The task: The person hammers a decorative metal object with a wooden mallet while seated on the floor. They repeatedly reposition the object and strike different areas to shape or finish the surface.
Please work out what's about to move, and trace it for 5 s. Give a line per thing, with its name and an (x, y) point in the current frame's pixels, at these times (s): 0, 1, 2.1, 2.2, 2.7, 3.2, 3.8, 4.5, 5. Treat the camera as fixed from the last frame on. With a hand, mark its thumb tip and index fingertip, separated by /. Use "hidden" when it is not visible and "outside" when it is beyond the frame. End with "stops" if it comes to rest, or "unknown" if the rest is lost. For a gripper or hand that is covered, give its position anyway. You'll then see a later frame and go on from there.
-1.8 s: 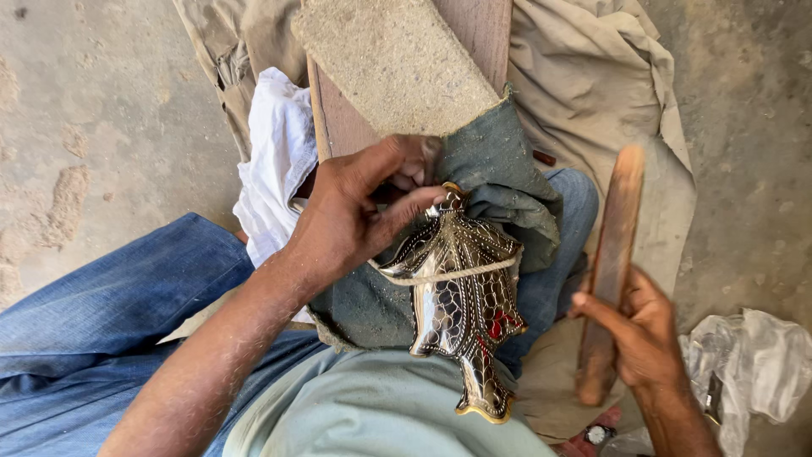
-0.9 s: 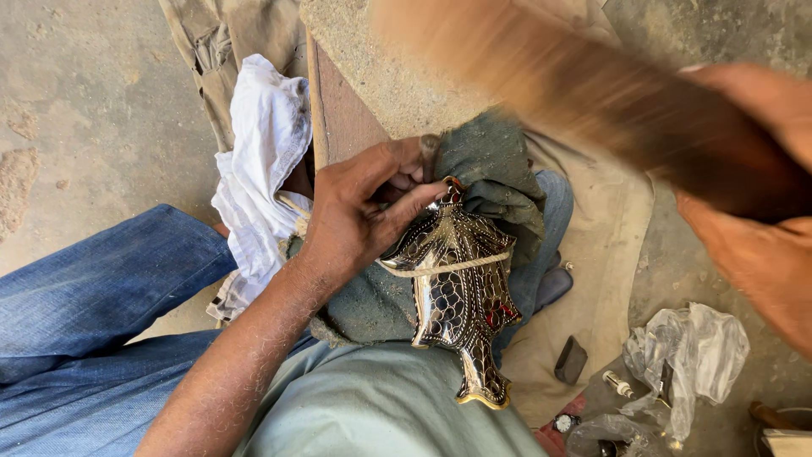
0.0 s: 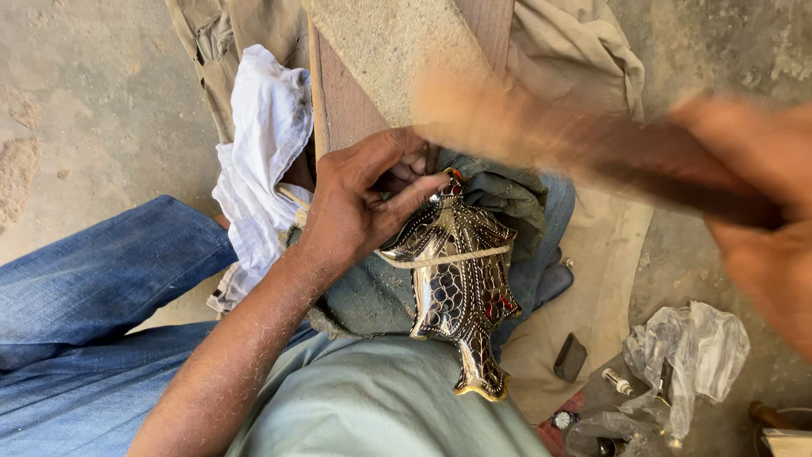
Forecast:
wooden stick mallet: (615, 152) (651, 113) (719, 119) (701, 147) (636, 243) (631, 193) (574, 206) (588, 200) (630, 218)
small metal punch: (431, 159) (438, 155) (431, 126) (465, 130) (510, 149) (517, 162) (528, 168) (527, 176) (529, 184)
engraved shiny metal vase: (457, 277) (454, 278) (465, 276) (468, 282) (475, 278) (474, 274) (480, 280) (476, 283) (476, 285)
left hand: (439, 187)/(429, 145) (439, 195)/(439, 144) (448, 167)/(435, 115) (466, 176)/(464, 135) (497, 181)/(516, 137) (498, 193)/(522, 148) (511, 194)/(546, 150) (506, 205)/(546, 163) (508, 210)/(533, 177)
right hand: (680, 191)/(686, 143) (665, 198)/(685, 155) (642, 208)/(686, 168) (593, 232)/(621, 210) (542, 288)/(561, 243) (578, 255)/(598, 236) (588, 252)/(600, 220) (568, 253)/(584, 236) (568, 249)/(585, 235)

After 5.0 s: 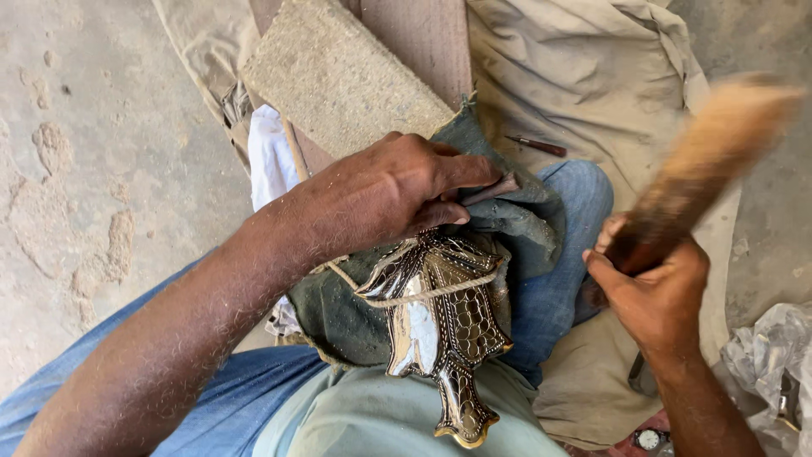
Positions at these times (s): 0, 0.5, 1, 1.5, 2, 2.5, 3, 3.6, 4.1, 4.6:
wooden stick mallet: (672, 197) (643, 208) (595, 214) (640, 218) (601, 219) (643, 233) (628, 286) (672, 317) (557, 258) (640, 234)
small metal punch: (490, 190) (493, 195) (491, 198) (493, 198) (496, 187) (496, 169) (496, 205) (501, 207) (490, 210) (504, 176)
left hand: (470, 222)/(495, 181) (471, 225)/(503, 186) (472, 226)/(504, 187) (477, 224)/(511, 184) (470, 214)/(513, 177) (463, 207)/(501, 153) (464, 217)/(505, 193) (481, 203)/(526, 194) (479, 215)/(509, 206) (494, 197)/(521, 162)
right hand: (595, 245)/(614, 226) (599, 258)/(606, 241) (603, 263)/(617, 236) (594, 265)/(614, 242) (576, 268)/(589, 253) (559, 277)/(583, 258) (542, 315)/(581, 299) (557, 307)/(573, 315) (530, 305)/(551, 293) (586, 282)/(614, 253)

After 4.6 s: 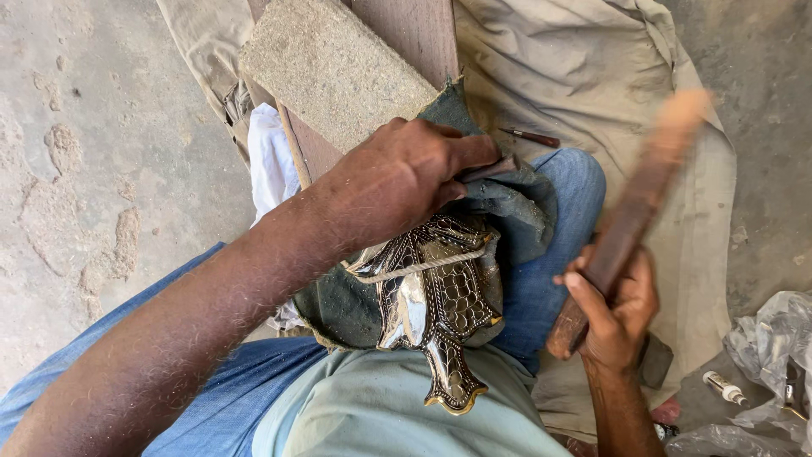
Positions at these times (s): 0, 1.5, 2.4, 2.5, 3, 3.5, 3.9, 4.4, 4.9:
wooden stick mallet: (628, 226) (642, 205) (561, 238) (567, 256) (609, 238) (726, 238) (647, 227) (749, 297) (565, 229)
small metal punch: (488, 169) (494, 174) (494, 196) (510, 161) (381, 158) (391, 192) (399, 209) (388, 195) (400, 199)
engraved shiny metal vase: (431, 283) (434, 290) (430, 290) (431, 281) (417, 289) (392, 299) (384, 301) (389, 296) (400, 289)
left hand: (479, 189)/(504, 155) (470, 201)/(502, 161) (468, 190)/(496, 185) (467, 193)/(491, 155) (387, 201)/(378, 156) (387, 220)/(397, 175) (387, 228)/(413, 187) (384, 223)/(390, 179) (391, 221)/(403, 185)
right hand: (577, 275)/(603, 245) (565, 267)/(587, 234) (534, 300)/(545, 279) (533, 303)/(547, 280) (576, 294)/(597, 246) (584, 289)/(602, 280) (562, 277)/(596, 259) (602, 273)/(641, 271) (614, 280)/(637, 255)

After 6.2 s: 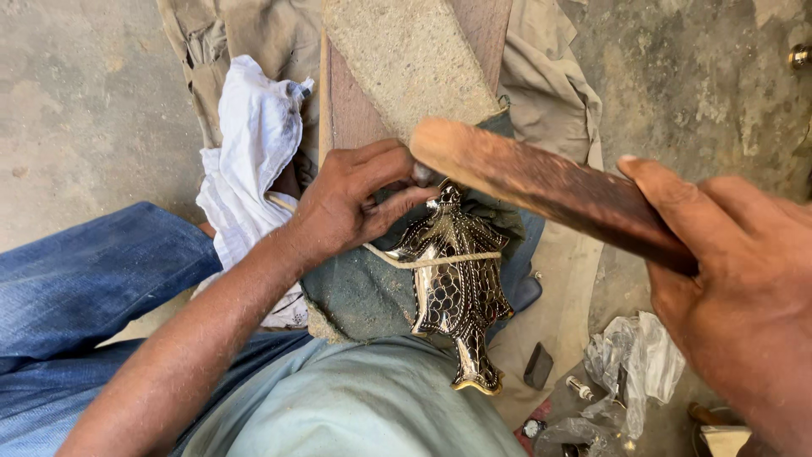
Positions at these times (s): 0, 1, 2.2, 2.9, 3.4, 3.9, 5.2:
wooden stick mallet: (565, 194) (570, 222) (602, 189) (563, 213) (635, 209) (580, 231) (597, 187)
small metal punch: (422, 175) (503, 177) (503, 175) (505, 184) (517, 191) (521, 197) (471, 165)
engraved shiny metal vase: (454, 277) (480, 280) (480, 282) (482, 284) (488, 285) (487, 285) (477, 273)
left hand: (432, 197)/(429, 166) (495, 195)/(517, 159) (489, 204)/(505, 163) (493, 209)/(514, 168) (501, 214)/(526, 179) (501, 217)/(534, 185) (467, 195)/(474, 148)
right hand: (645, 234)/(648, 165) (577, 277)/(606, 262) (593, 245)/(610, 218) (591, 252)/(599, 221) (581, 245)/(598, 229) (566, 263)/(579, 243) (636, 231)/(656, 194)

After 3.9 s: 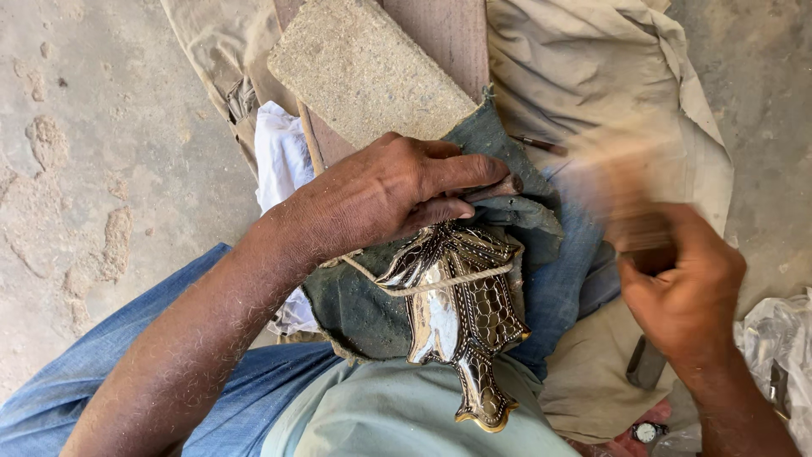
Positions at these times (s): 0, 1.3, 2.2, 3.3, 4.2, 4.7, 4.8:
wooden stick mallet: (632, 203) (602, 155) (568, 169) (637, 184) (753, 198) (727, 212) (617, 172)
small metal punch: (492, 190) (437, 162) (445, 171) (460, 189) (472, 185) (486, 175) (487, 190)
left hand: (473, 218)/(507, 173) (442, 195)/(435, 144) (445, 206)/(448, 163) (450, 214)/(468, 172) (461, 211)/(483, 168) (467, 208)/(496, 164) (470, 211)/(500, 173)
right hand: (618, 246)/(630, 219) (672, 204)/(687, 150) (642, 213)/(650, 174) (645, 217)/(678, 172) (635, 231)/(651, 228) (622, 220)/(668, 193) (608, 224)/(616, 196)

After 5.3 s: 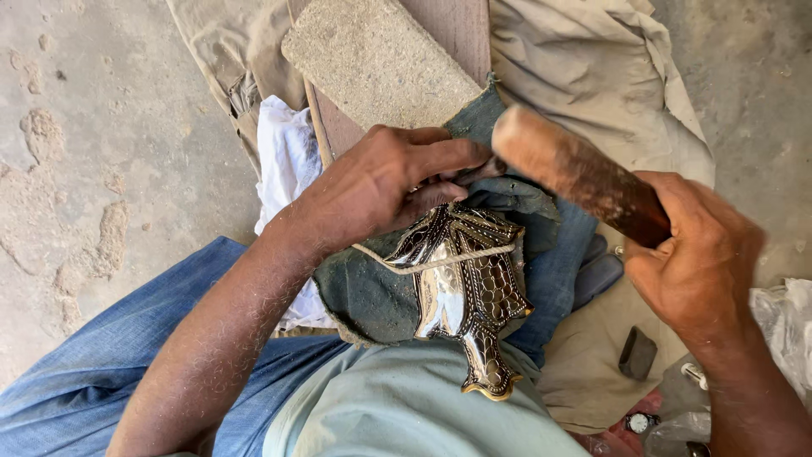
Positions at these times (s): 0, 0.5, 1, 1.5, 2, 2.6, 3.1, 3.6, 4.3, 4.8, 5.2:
wooden stick mallet: (586, 178) (667, 125) (613, 133) (656, 189) (707, 225) (709, 207) (646, 219) (598, 246) (569, 229) (556, 233) (555, 227)
small metal punch: (477, 171) (420, 162) (412, 171) (506, 144) (514, 157) (531, 129) (522, 162) (534, 175) (576, 339) (516, 331) (420, 145)
engraved shiny metal vase: (466, 277) (458, 277) (451, 267) (466, 268) (473, 269) (482, 255) (464, 267) (463, 262) (468, 235) (453, 228) (460, 233)
left hand: (470, 196)/(483, 157) (434, 198)/(420, 159) (432, 197)/(424, 168) (485, 178)/(514, 123) (494, 184)/(529, 143) (508, 170)/(533, 123) (496, 184)/(540, 152) (510, 168)/(530, 166) (530, 351)/(532, 338) (503, 338)/(494, 324) (430, 182)/(429, 167)
right hand: (645, 229)/(639, 189) (656, 207)/(689, 160) (665, 190)/(690, 144) (565, 248)/(590, 213) (604, 232)/(636, 213) (613, 228)/(646, 208) (564, 267)/(590, 237) (543, 280)/(567, 253) (534, 250)/(547, 245) (526, 247)/(539, 242) (521, 247)/(535, 240)

